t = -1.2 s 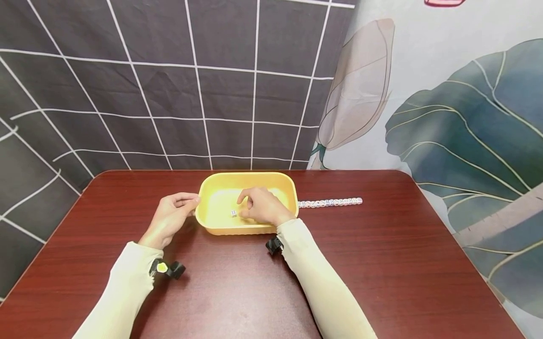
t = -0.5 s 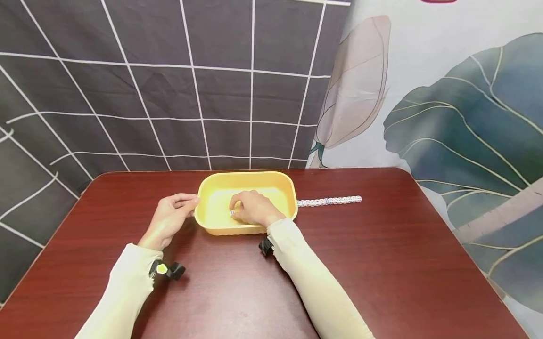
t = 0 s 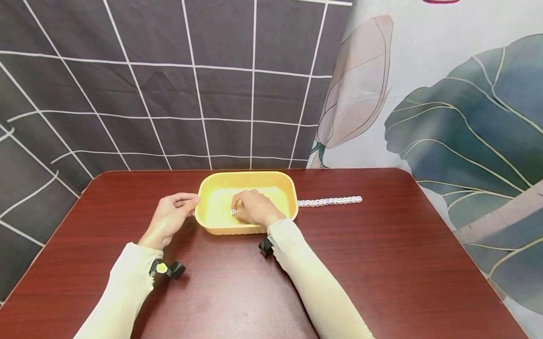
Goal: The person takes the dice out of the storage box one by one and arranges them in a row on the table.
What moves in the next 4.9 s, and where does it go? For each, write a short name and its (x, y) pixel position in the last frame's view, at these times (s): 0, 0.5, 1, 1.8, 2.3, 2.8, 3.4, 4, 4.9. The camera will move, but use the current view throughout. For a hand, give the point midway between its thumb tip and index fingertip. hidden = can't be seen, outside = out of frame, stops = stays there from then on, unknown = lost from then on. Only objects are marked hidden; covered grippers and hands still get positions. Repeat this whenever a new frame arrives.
small white die: (233, 212) (240, 204) (247, 200) (259, 190) (273, 182) (288, 177) (306, 174) (325, 172) (354, 178)
right hand: (238, 215) (242, 209) (249, 203) (263, 194) (277, 187) (291, 181) (309, 178) (329, 175) (360, 180)

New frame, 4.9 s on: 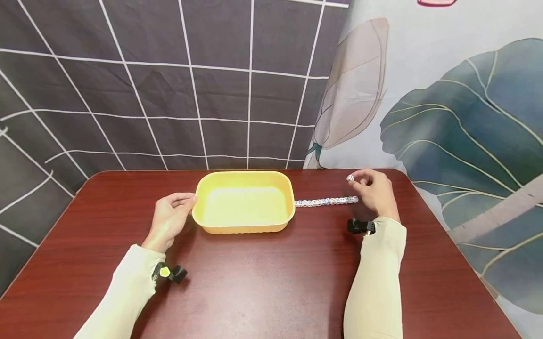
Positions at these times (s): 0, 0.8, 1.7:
small white die: (350, 178) (361, 192) (361, 198)
right hand: (356, 180) (366, 194) (365, 201)

